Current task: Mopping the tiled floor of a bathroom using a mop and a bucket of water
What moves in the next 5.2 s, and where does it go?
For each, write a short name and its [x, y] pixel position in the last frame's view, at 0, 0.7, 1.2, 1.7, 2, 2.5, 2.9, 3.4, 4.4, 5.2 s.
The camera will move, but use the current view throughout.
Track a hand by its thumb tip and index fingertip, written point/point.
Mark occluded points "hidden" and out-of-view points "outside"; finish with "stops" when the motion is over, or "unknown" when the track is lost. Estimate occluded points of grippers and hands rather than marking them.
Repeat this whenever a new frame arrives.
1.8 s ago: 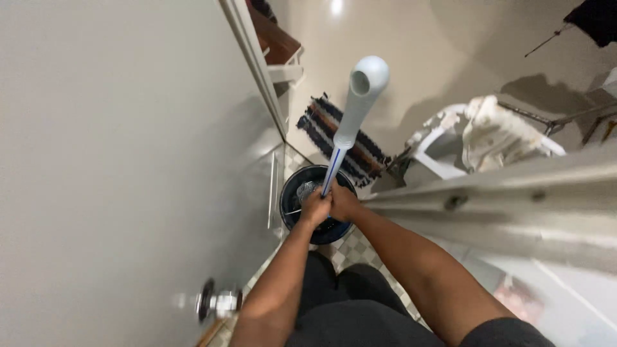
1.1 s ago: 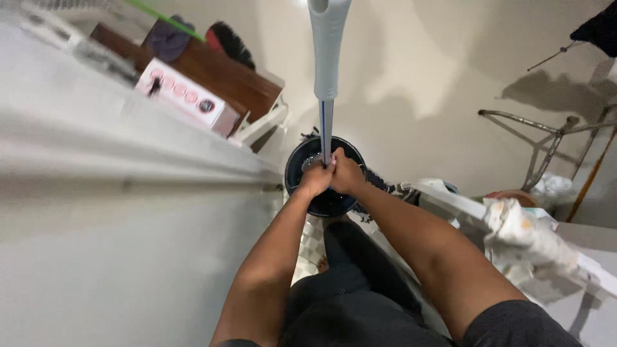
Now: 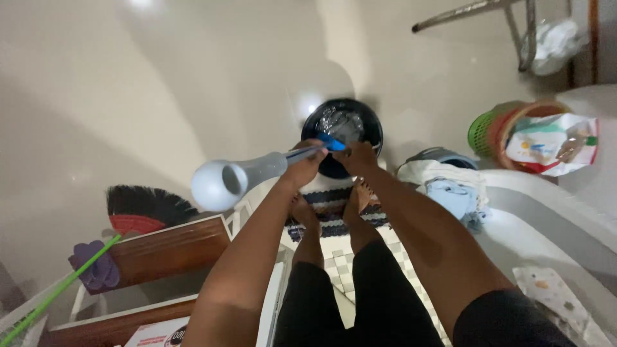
mop with grey handle and blue head: [297, 155] [328, 140] [337, 151] [341, 157] [379, 168] [384, 193] [403, 212] [403, 226] [379, 197] [373, 189]
black bucket: [342, 137] [358, 115] [361, 123] stops
left hand: [327, 151]/[325, 149] [350, 121]/[346, 117] [353, 130]/[350, 122] [353, 146]/[350, 137] [391, 178]/[391, 158] [382, 205]/[382, 191] [417, 188]/[415, 171] [415, 198]/[418, 178] [377, 179]/[374, 164] [367, 170]/[369, 157]
right hand: [334, 154]/[348, 160] [356, 130]/[361, 130] [358, 170]/[352, 160] [373, 152]/[377, 139] [406, 187]/[408, 166] outside outside outside outside outside

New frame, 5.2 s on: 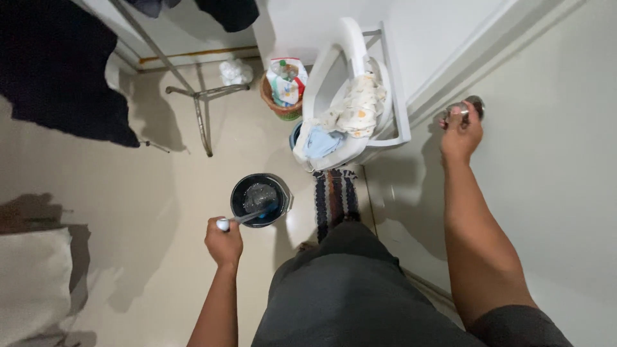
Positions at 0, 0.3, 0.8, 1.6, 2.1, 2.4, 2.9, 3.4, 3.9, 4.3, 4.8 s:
mop with grey handle and blue head: [245, 218] [240, 222] [233, 227] [238, 201] [193, 192] [199, 206] [239, 217] [236, 202] [216, 199] [234, 192] [244, 192]
pale door with metal knob: [530, 183] [494, 194] [441, 191] hidden hidden hidden hidden hidden hidden hidden hidden
left hand: [231, 222]/[224, 220] [233, 222]/[228, 223] [232, 223]/[223, 225] [236, 216]/[231, 217] [298, 279]/[306, 280] [286, 285]/[290, 287] [291, 322]/[297, 320] [296, 319]/[299, 316] [299, 303]/[302, 303] [302, 284]/[305, 286] [304, 276]/[309, 276]
right hand: [457, 108]/[462, 101] [461, 109]/[463, 100] [453, 104]/[467, 106] [238, 199]/[231, 195] [171, 167]/[172, 162] [176, 176]/[180, 167] [240, 203]/[241, 197] [218, 158]/[225, 156] [179, 135]/[191, 131] [225, 171]/[229, 168] [236, 174]/[241, 170]

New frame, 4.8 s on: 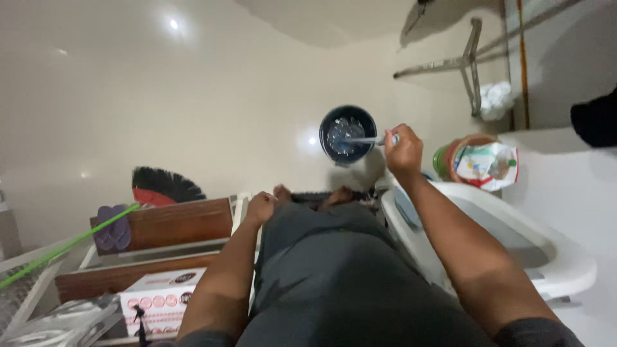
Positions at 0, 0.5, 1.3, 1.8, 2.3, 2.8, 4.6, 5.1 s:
mop with grey handle and blue head: [365, 141] [315, 147] [268, 150] [262, 153] [252, 152] [258, 150] hidden hidden
broom with green handle and red-black head: [77, 239] [77, 239] [77, 239] [77, 239] [83, 247] [33, 254] [4, 335] [13, 337]
left hand: [275, 199]/[274, 202] [228, 216]/[229, 223] [155, 245]/[160, 246] [40, 281]/[37, 290] [22, 287]/[16, 297] outside outside outside
right hand: [387, 132]/[391, 137] [328, 141]/[330, 132] [246, 146]/[245, 137] [243, 135]/[251, 130] [241, 135]/[247, 130] [244, 134]/[253, 128] unknown

